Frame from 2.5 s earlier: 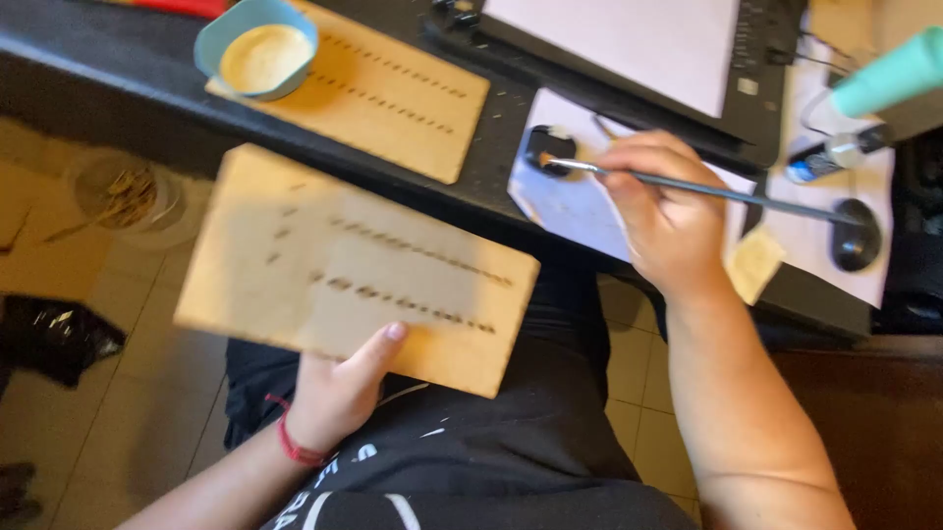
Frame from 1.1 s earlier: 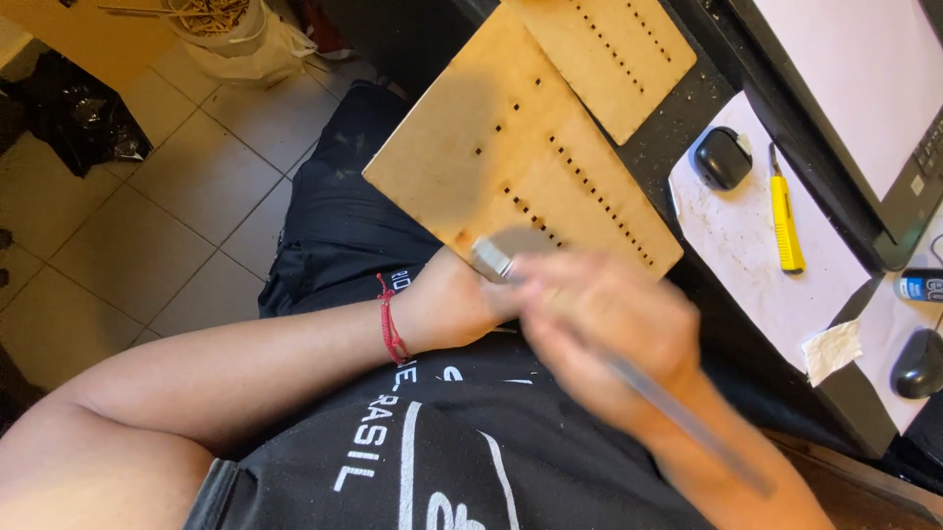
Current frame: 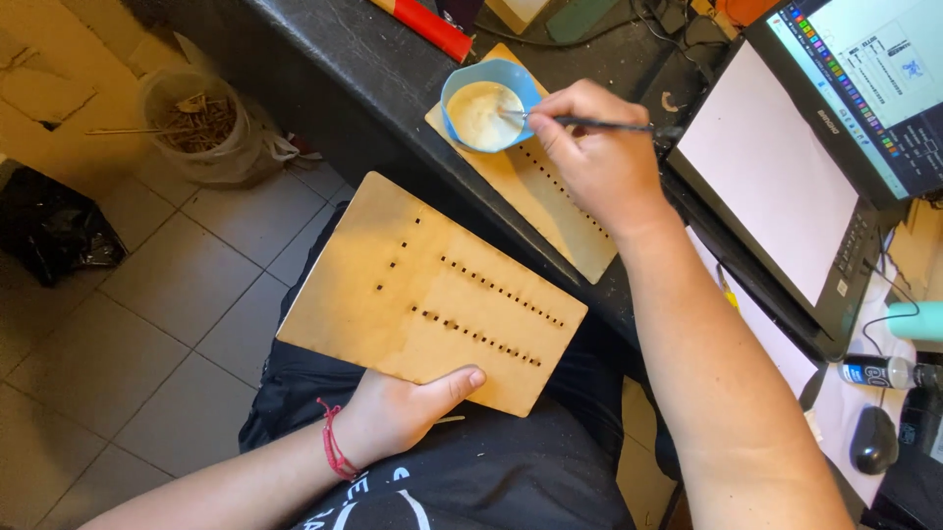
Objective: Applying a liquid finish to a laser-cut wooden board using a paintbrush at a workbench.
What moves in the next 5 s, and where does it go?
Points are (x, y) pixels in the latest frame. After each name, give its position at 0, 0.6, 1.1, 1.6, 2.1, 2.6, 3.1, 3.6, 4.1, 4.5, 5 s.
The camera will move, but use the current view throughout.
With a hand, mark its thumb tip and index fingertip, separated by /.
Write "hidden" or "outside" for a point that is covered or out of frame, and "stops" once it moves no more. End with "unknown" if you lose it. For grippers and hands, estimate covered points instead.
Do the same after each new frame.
laser-cut wooden board with rows of holes: (427, 294) (429, 297) (463, 310) (488, 335) (499, 336) (500, 336) (508, 334) (510, 338) (506, 333) (510, 334) (507, 341)
paintbrush with dark handle: (578, 121) (645, 96) (686, 358) (670, 414) (637, 460) (644, 433) (602, 500) outside (612, 520) (644, 507) (668, 495)
left hand: (475, 380)/(468, 337) (477, 383)/(474, 356) (493, 403)/(491, 345) (515, 428)/(524, 366) (529, 436)/(543, 374) (535, 440)/(537, 374) (537, 439)/(549, 385) (532, 444)/(541, 436) (546, 440)/(555, 400) (545, 441)/(543, 389) (536, 448)/(534, 384)
right hand: (533, 117)/(532, 119) (580, 77)/(589, 100) (619, 327)/(643, 322) (599, 365)/(619, 363) (565, 401)/(580, 400) (575, 377)/(589, 379) (534, 467)/(538, 469) (516, 499)/(529, 495) (545, 487)/(551, 485) (567, 457)/(566, 458) (591, 432)/(601, 432)

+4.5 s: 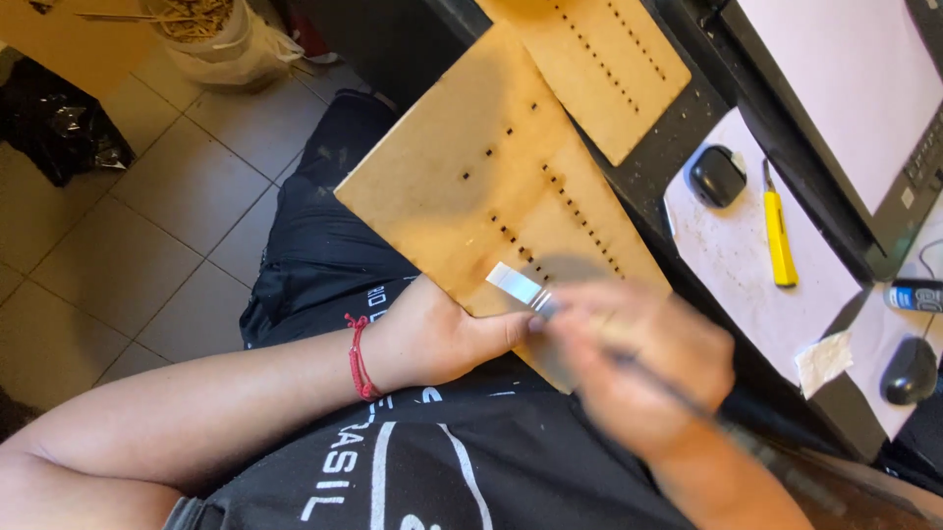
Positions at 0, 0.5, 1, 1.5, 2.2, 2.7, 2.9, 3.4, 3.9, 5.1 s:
laser-cut wooden board with rows of holes: (511, 199) (509, 210) (507, 216) (488, 217) (475, 211) (464, 200) (465, 201) (463, 195) (477, 200) (502, 220)
paintbrush with dark handle: (648, 375) (679, 362) (695, 368) (717, 314) outside outside outside outside (720, 247) (676, 350)
left hand: (542, 317)/(545, 265) (532, 326)/(536, 262) (535, 325)/(544, 268) (528, 318)/(528, 255) (505, 292)/(491, 222) (494, 281)/(489, 226) (495, 281)/(486, 220) (496, 275)/(491, 213) (506, 300)/(506, 236) (531, 335)/(540, 297)
right hand: (564, 323)/(563, 326) (595, 295)/(607, 296) (600, 303)/(612, 291) (616, 238)/(613, 249) outside outside outside outside (653, 211)/(666, 214) (599, 300)/(605, 296)

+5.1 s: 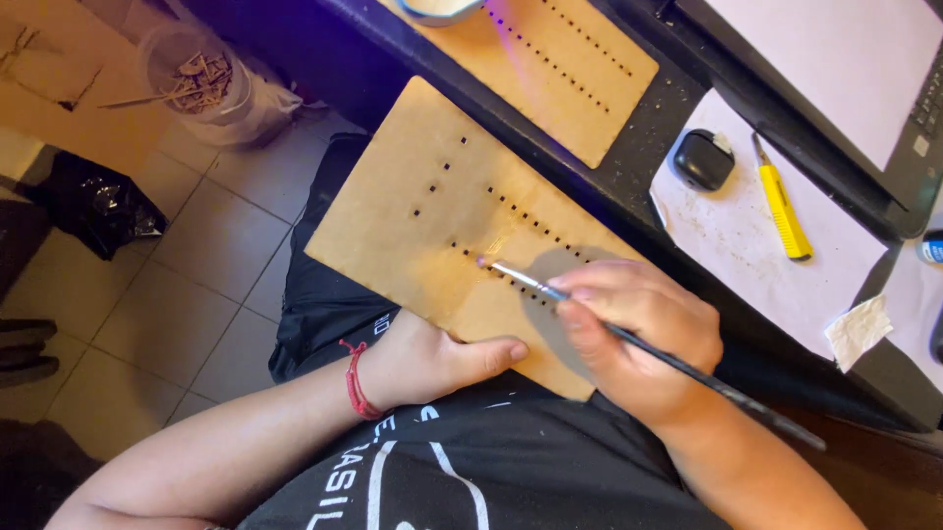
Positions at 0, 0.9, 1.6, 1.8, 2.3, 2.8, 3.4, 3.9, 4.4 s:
paintbrush with dark handle: (648, 349) (629, 401) (635, 357) (628, 414) (657, 384) (641, 415) (669, 395) (747, 358) (720, 352)
left hand: (521, 347)/(526, 309) (532, 344)/(528, 348) (522, 348)/(536, 332) (511, 342)/(499, 343) (528, 361)/(540, 342) (533, 357)/(516, 359) (528, 371)/(533, 352) (527, 378)/(544, 343) (525, 375)/(541, 338)
right hand: (567, 309)/(575, 304) (549, 375)/(559, 367) (564, 317)/(577, 310) (550, 385)/(560, 372) (579, 340)/(597, 345) (545, 386)/(563, 380) (578, 361)/(582, 362) (647, 287)/(657, 320) (636, 280)/(632, 302)

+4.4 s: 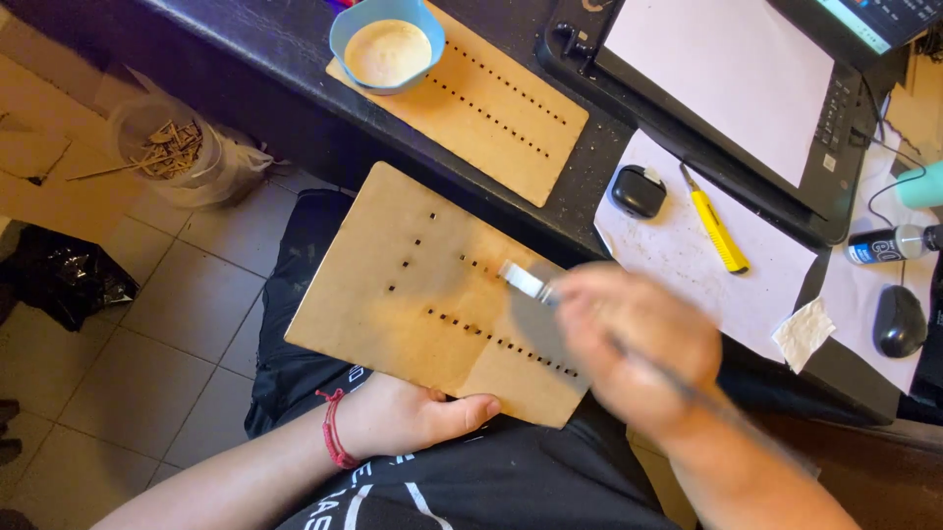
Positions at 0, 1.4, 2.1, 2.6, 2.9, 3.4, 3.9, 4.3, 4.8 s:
paintbrush with dark handle: (651, 365) (536, 429) (575, 423) (618, 456) (660, 350) (706, 333) (639, 348) (654, 318) (654, 308)
left hand: (493, 406)/(507, 369) (495, 399)/(493, 377) (490, 385)/(497, 367) (504, 396)/(506, 371) (490, 398)/(497, 347) (478, 398)/(492, 356) (477, 403)/(493, 368) (482, 406)/(504, 374) (479, 405)/(499, 367)
right hand: (572, 307)/(576, 328) (479, 419)/(483, 394) (506, 416)/(515, 406) (524, 428)/(546, 420) (564, 300)/(596, 309) (600, 308)/(615, 306) (548, 309)/(568, 297) (518, 271)/(549, 267) (517, 263)/(539, 262)

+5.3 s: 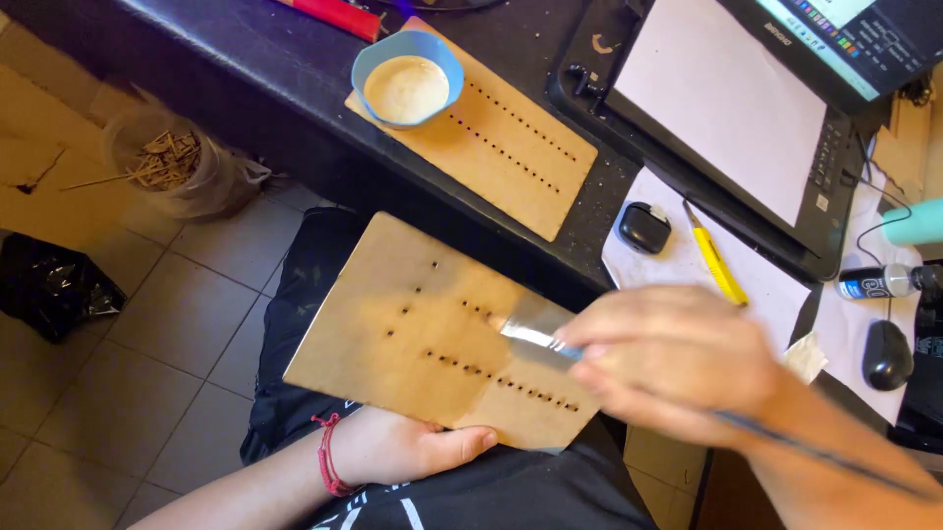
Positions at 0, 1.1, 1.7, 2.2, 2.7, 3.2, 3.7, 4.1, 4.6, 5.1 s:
laser-cut wooden board with rows of holes: (448, 333) (450, 321) (428, 314) (414, 306) (407, 301) (404, 298) (402, 286) (447, 281) (445, 272) (438, 263)
paintbrush with dark handle: (700, 408) (605, 405) (545, 60) (497, 27) (486, 26) (570, 49) (631, 370) (621, 426) (586, 470) (593, 446)
left hand: (488, 438)/(506, 400) (485, 427)/(501, 390) (465, 400)/(474, 352) (450, 383)/(460, 352) (443, 378)/(454, 344) (437, 378)/(451, 337) (443, 401)/(455, 346) (497, 434)/(515, 376) (522, 413)/(539, 377) (516, 410)/(527, 373)
right hand: (570, 373)/(603, 376) (538, 382)/(553, 387) (471, 78)/(467, 66) (442, 62)/(445, 62) (439, 47)/(453, 53) (525, 42)/(529, 65) (604, 370)/(587, 350) (588, 419)/(567, 402) (520, 439)/(512, 411) (521, 413)/(517, 383)

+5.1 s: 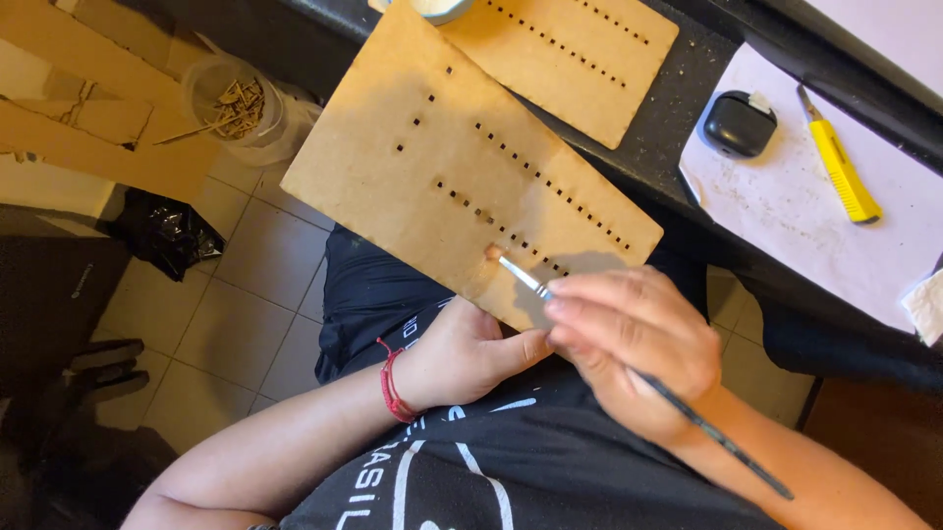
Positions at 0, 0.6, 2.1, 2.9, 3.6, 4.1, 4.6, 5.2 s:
laser-cut wooden board with rows of holes: (469, 177) (468, 181) (479, 186) (488, 180) (478, 184) (436, 179) (293, 161) (342, 90)
paintbrush with dark handle: (639, 372) (633, 420) (729, 343) (669, 383) (686, 372) (657, 363) outside outside
left hand: (557, 334)/(572, 297) (558, 338)/(573, 310) (552, 350)/(568, 318) (564, 342)/(576, 319) (551, 342)/(568, 320) (531, 319)/(545, 307) (437, 225)/(451, 217) (444, 152)/(459, 140)
right hand: (555, 335)/(551, 303) (548, 387)/(541, 361) (639, 293)/(633, 296) (563, 324)/(569, 311) (602, 303)/(598, 299) (560, 319)/(555, 308) outside outside

